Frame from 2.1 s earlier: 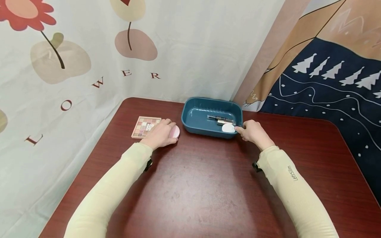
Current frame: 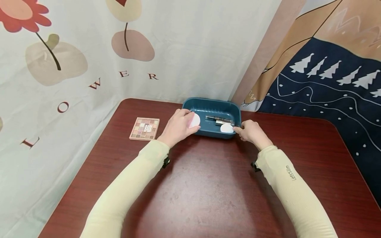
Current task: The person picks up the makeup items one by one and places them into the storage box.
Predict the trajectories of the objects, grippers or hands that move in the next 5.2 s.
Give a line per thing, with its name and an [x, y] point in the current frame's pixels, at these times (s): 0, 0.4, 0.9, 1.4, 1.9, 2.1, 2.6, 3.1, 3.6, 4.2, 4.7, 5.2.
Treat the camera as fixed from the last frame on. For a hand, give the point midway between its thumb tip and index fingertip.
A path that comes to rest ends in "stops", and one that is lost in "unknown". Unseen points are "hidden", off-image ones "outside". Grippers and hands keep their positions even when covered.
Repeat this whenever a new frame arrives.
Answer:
round pink powder puff: [194, 120] [200, 121] [204, 121] [208, 122] [210, 123] [211, 123] [211, 124] stops
left hand: [192, 121] [198, 123] [204, 121] [208, 122] [209, 123] [208, 124] [207, 126] [207, 125] [204, 124] [204, 123] [202, 122] [194, 122]

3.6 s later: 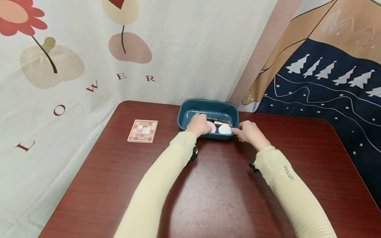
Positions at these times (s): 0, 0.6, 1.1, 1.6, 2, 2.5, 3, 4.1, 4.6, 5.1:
left hand: [202, 126] [202, 124] [200, 123] [192, 123] [183, 124] [170, 125] [156, 125] [143, 127] stops

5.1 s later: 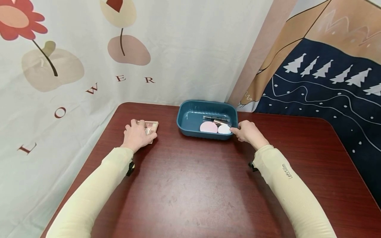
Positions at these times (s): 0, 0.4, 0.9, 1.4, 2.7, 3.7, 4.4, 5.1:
square eyeshadow palette: [145, 130] [149, 126] [157, 121] [170, 116] [188, 116] [193, 119] stops
left hand: [142, 129] [146, 126] [154, 120] [167, 117] [185, 117] [191, 121] [193, 121] [195, 121]

